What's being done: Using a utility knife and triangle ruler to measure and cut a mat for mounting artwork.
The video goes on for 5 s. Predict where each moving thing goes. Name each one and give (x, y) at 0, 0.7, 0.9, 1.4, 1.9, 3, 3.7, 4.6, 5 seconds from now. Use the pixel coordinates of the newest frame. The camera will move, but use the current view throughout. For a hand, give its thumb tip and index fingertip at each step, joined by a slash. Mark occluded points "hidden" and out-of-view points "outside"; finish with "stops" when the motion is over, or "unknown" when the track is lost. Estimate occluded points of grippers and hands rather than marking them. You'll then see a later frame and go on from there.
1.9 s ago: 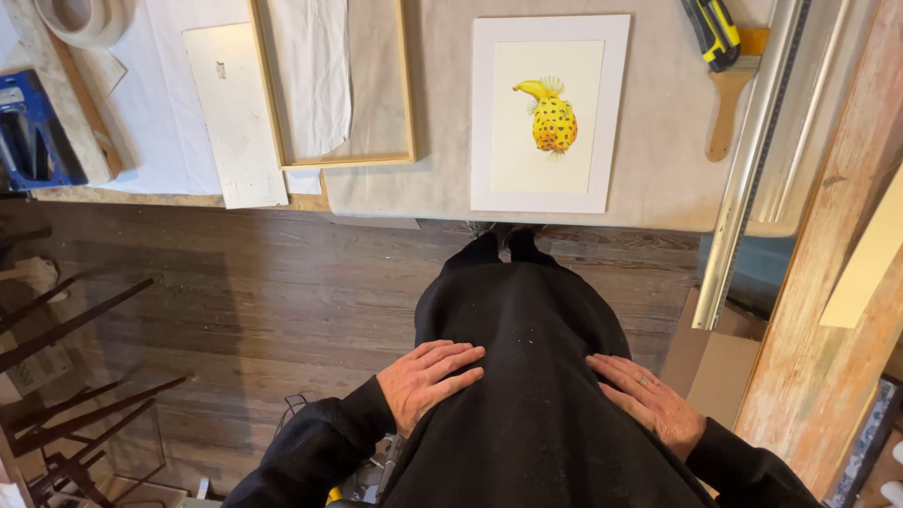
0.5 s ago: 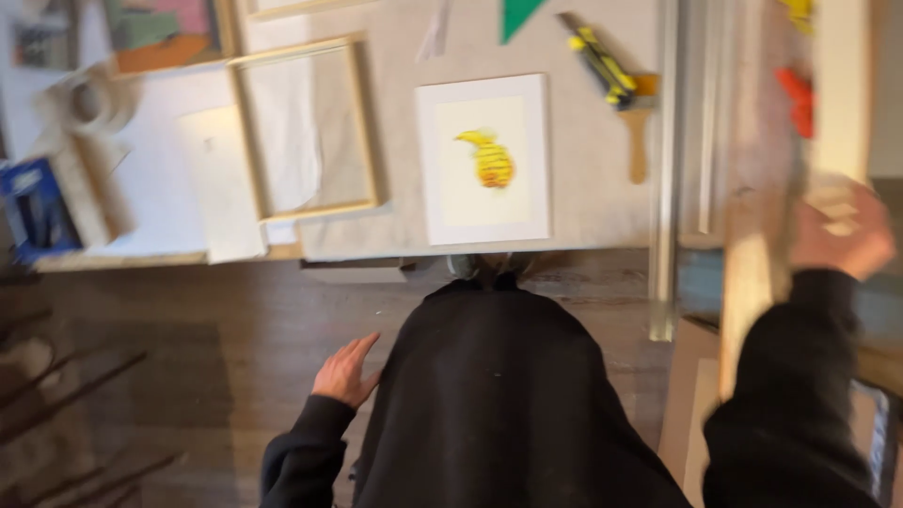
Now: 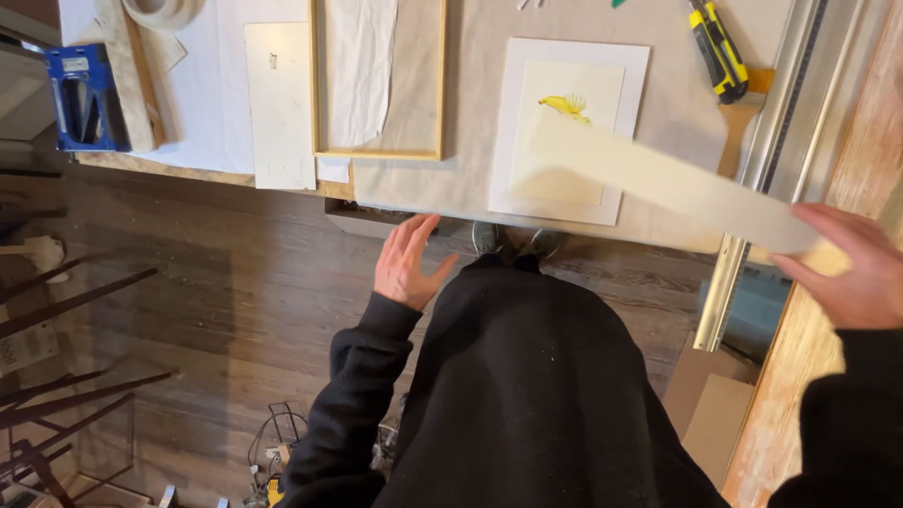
long cream mat board strip: (698, 195) (633, 204) (625, 192) (588, 267) (578, 262) (573, 279) (579, 289) (582, 256) (588, 221)
matted yellow fish artwork: (570, 130) (570, 130) (570, 130) (570, 130) (564, 123) (565, 143) stops
left hand: (452, 254)/(437, 213) (494, 214)/(514, 177) (493, 203)/(510, 168) (477, 263)/(491, 226) (485, 273)/(483, 201) (483, 284)/(490, 219) (481, 297)/(489, 255) (484, 260)/(490, 226) (488, 227)/(499, 196)
right hand: (786, 259)/(797, 211) (665, 234)/(658, 188) (653, 225)/(644, 181) (611, 304)/(603, 251) (597, 248)/(613, 218) (600, 266)/(611, 239) (591, 328)/(594, 275) (614, 289)/(610, 251) (616, 253)/(617, 218)

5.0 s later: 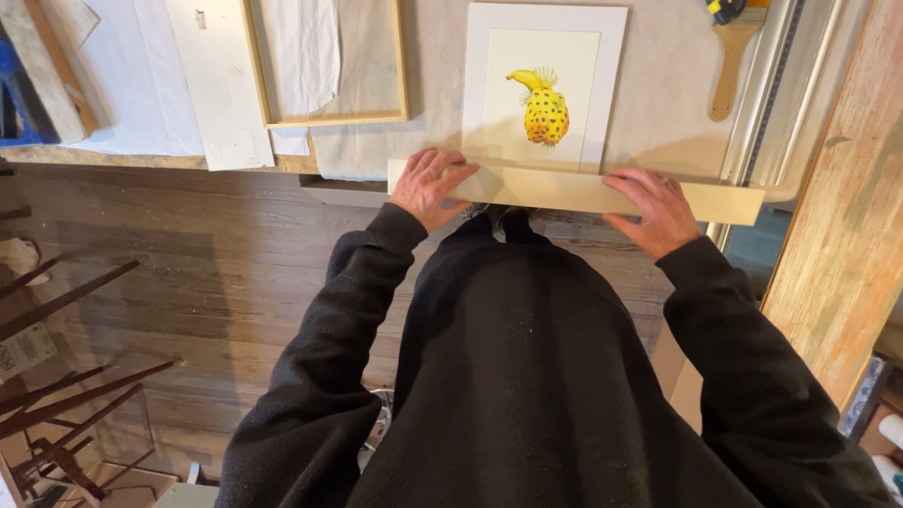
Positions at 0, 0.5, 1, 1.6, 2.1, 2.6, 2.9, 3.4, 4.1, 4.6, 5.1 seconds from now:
long cream mat board strip: (574, 190) (567, 186) (559, 185) stops
right hand: (604, 216)/(603, 179) (596, 210)/(595, 178) (584, 208)/(584, 178) (584, 208)/(582, 181) stops

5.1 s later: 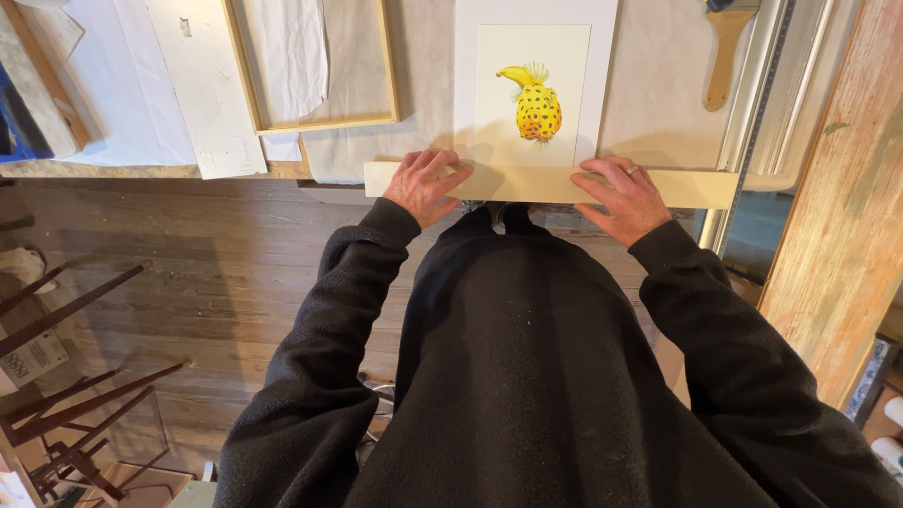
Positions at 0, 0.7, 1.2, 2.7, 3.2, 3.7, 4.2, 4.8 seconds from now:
orange spring clamp: hidden hidden hidden outside outside (696, 270) (560, 254) (560, 218)
left hand: (458, 198)/(469, 169) (456, 197)/(468, 168) (456, 197)/(469, 169) (512, 201)/(526, 183) (508, 201)/(524, 184) (522, 189)/(529, 187) stops
right hand: (578, 200)/(572, 177) (576, 201)/(573, 176) (575, 200)/(569, 175) (891, 1)/outside outside (665, 284)/(682, 265) (542, 272)/(553, 268) (536, 235)/(547, 247)

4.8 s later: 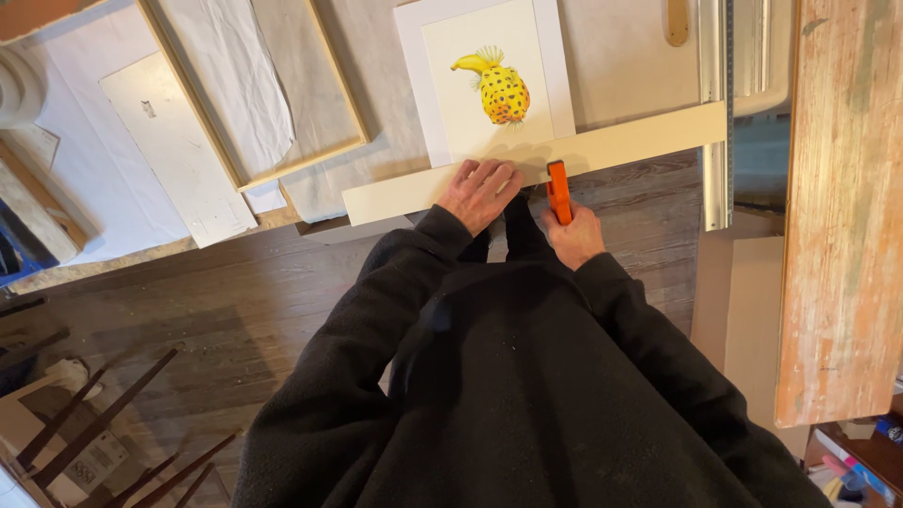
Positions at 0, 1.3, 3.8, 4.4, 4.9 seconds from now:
right hand: (540, 214)/(554, 224) (538, 208)/(544, 206) (826, 204)/(819, 188) (505, 267)/(516, 261) (501, 260)/(510, 251)

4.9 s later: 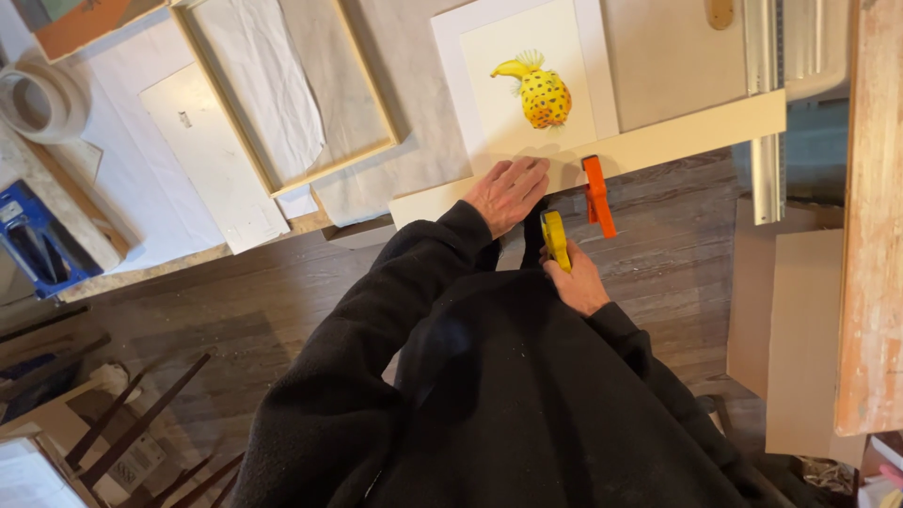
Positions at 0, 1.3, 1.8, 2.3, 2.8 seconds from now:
long cream mat board strip: (586, 162) (591, 159) (592, 156) (601, 147) (600, 147)
yellow spring clamp: (556, 238) (541, 210) (539, 207) (545, 194) (548, 202)
left hand: (537, 179)/(551, 172) (526, 176)/(555, 165) (525, 177)/(544, 171) (520, 172)/(527, 171) (516, 172)/(525, 165)
right hand: (539, 261)/(548, 252) (525, 227)/(536, 225) (525, 224)/(534, 222) (534, 217)/(545, 212) (619, 223)/(613, 189)

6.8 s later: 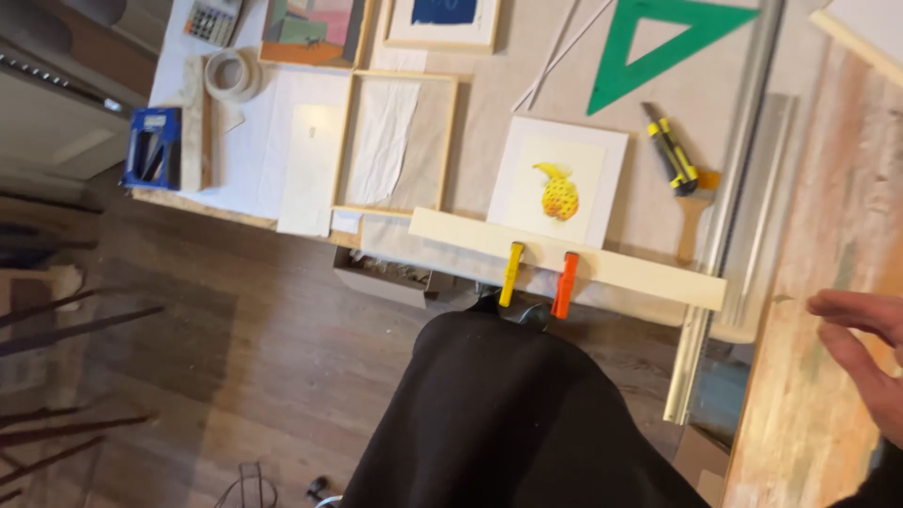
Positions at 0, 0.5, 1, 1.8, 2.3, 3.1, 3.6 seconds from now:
yellow and black utility knife: (672, 151) (672, 151) (856, 147) outside (895, 129) stops
green triangle ruler: (652, 40) (652, 40) outside (697, 18) (690, 16) (591, 138) (573, 146)
right hand: (832, 335)/(833, 298) (770, 123)/(782, 99) (818, 182)/(858, 152) (820, 214)/(849, 203) (741, 258)/(755, 246) (632, 225)/(649, 201) (578, 248)/(604, 219)

